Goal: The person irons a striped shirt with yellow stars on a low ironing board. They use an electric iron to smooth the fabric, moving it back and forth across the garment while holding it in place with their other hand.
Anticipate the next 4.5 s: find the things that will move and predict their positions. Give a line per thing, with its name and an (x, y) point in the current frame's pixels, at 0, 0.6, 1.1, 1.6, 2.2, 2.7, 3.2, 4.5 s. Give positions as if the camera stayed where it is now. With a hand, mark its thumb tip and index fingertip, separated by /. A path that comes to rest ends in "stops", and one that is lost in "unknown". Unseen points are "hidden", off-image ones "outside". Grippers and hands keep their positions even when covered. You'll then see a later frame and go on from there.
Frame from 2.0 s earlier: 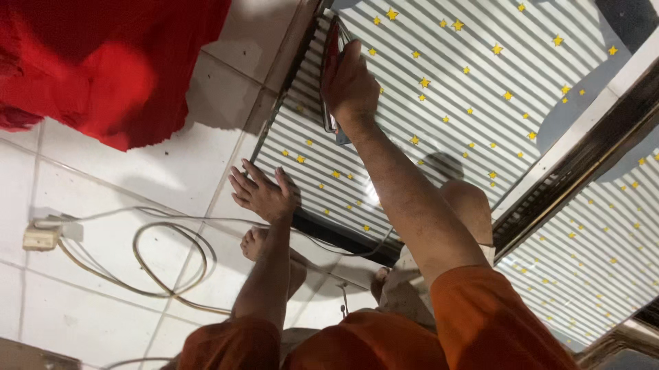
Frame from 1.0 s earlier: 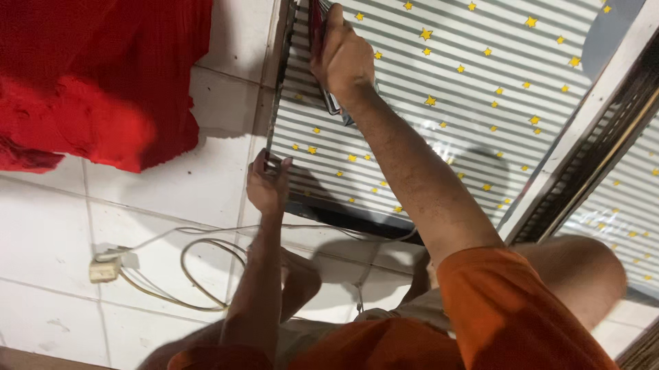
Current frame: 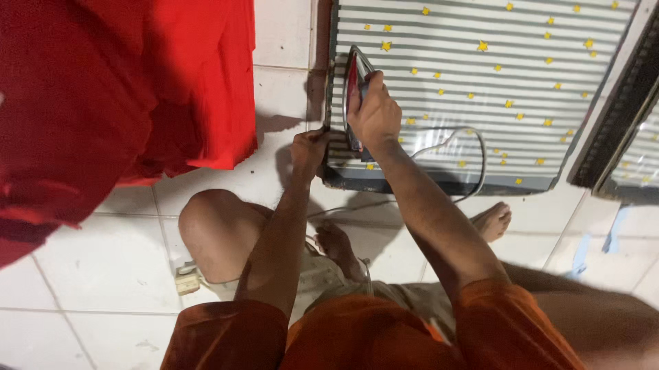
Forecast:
red and chrome electric iron: (360, 103) (364, 95) (364, 101) (365, 99) (430, 94) (437, 89) (443, 92) (463, 104)
left hand: (330, 132)/(327, 135) (329, 137)/(323, 134) (333, 139)/(328, 135) (333, 137)/(329, 132) (333, 136)/(325, 130) (338, 133)/(361, 96) (364, 150)/(356, 96) (379, 165)/(379, 105)
right hand: (357, 91)/(376, 76) (358, 91)/(370, 79) (359, 87)/(372, 81) (360, 89)/(378, 73) (432, 77)/(443, 73) (430, 82)/(445, 74) (441, 86)/(452, 78) (483, 89)/(485, 89)

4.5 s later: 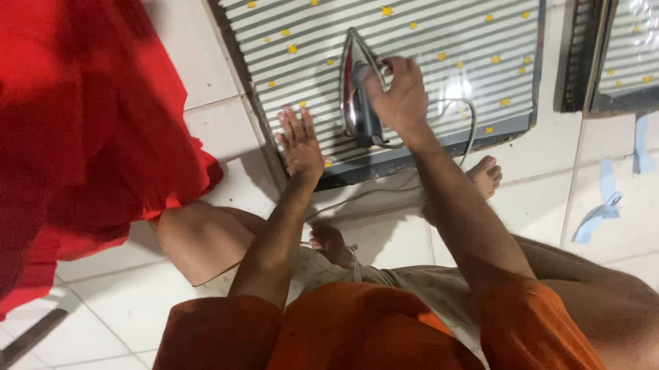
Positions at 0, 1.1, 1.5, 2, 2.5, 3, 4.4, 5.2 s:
red and chrome electric iron: (361, 88) (380, 107) (405, 69) (408, 65) (409, 64) (412, 66) hidden (457, 44)
left hand: (333, 163)/(303, 111) (324, 163)/(299, 109) (331, 160)/(301, 110) (333, 149)/(304, 98) (339, 152)/(304, 101) (339, 151)/(303, 101) (358, 155)/(341, 101) (386, 145)/(368, 113)
right hand: (367, 69)/(382, 64) (392, 98)/(407, 84) (407, 54)/(423, 41) (409, 53)/(424, 47) stops

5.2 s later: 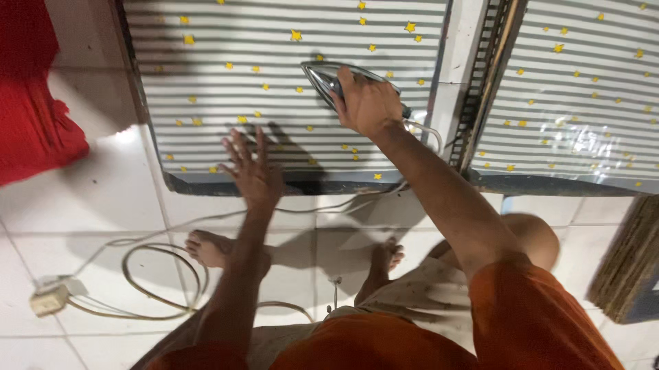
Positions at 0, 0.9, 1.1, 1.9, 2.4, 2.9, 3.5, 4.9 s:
red and chrome electric iron: (350, 88) (372, 41) (373, 39) (422, 55) (421, 50) (425, 84) (411, 113) (406, 119)
left hand: (276, 166)/(259, 129) (315, 153)/(281, 135) (315, 153)/(282, 135) (318, 156)/(285, 136) (312, 154)/(281, 134) (332, 174)/(290, 135) stops
right hand: (335, 97)/(345, 81) (370, 24)/(386, 16) (370, 25)/(387, 16) (429, 33)/(446, 25) (425, 29)/(441, 24) (429, 66)/(441, 58) (414, 102)/(426, 96) (403, 106)/(417, 98)

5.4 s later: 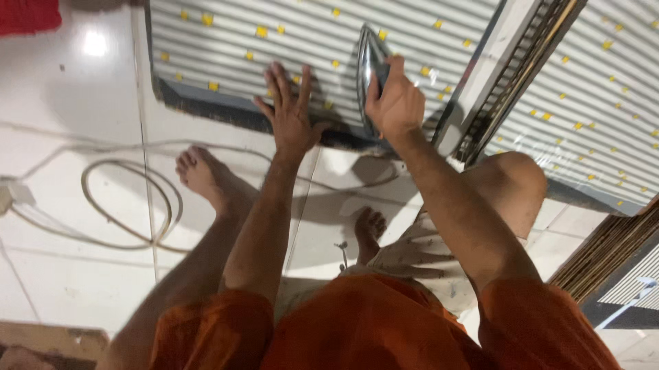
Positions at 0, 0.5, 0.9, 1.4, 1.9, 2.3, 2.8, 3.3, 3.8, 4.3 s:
red and chrome electric iron: (376, 80) (375, 74) (369, 77) (314, 65) (304, 70) (311, 77) (313, 80) (310, 103) (308, 93) (265, 45)
left hand: (333, 119)/(305, 63) (288, 108)/(230, 64) (277, 108)/(210, 80) (274, 105)/(207, 78) (53, 149)/(234, 128) (182, 167)/(183, 164) (178, 176)/(182, 181) (204, 143)/(175, 107) (204, 140)/(194, 98) (197, 135)/(193, 97)
right hand: (374, 71)/(387, 59) (374, 71)/(387, 59) (366, 74)/(378, 60) (304, 78)/(302, 61) (295, 86)/(295, 68) (303, 82)/(299, 64) (305, 83)/(305, 62) (303, 112)/(299, 95) (299, 107)/(301, 92) (260, 54)/(262, 37)

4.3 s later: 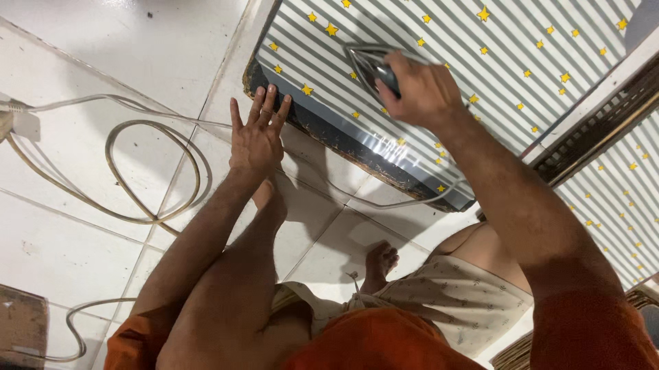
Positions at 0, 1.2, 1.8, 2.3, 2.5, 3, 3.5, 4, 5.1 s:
red and chrome electric iron: (391, 78) (366, 60) (329, 10) (328, 14) (325, 15) (283, 65) (280, 66) stops
left hand: (274, 132)/(288, 97) (273, 125)/(288, 95) (278, 121)/(284, 92) (277, 119)/(273, 88) (270, 120)/(272, 88) (258, 127)/(264, 91) stops
right hand: (383, 83)/(392, 70) (355, 74)/(359, 55) (315, 9)/outside (316, 12)/outside (315, 11)/outside (272, 67)/(277, 50) (270, 69)/(276, 38) stops

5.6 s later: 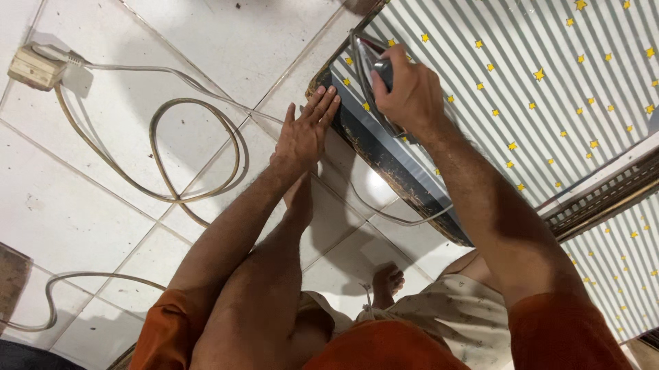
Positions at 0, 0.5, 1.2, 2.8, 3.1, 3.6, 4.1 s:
red and chrome electric iron: (384, 80) (362, 76) (398, 105) (369, 86) (366, 81) (404, 111) (410, 121)
left hand: (319, 131)/(338, 97) (325, 129)/(340, 96) (329, 129)/(342, 99) (319, 131)/(341, 98) (320, 129)/(343, 97) (316, 134)/(342, 97) (344, 137)/(360, 103)
right hand: (372, 73)/(386, 60) (353, 73)/(365, 52) (388, 105)/(398, 94) (361, 83)/(373, 70) (357, 82)/(369, 60) (393, 112)/(403, 100) (402, 123)/(410, 109)

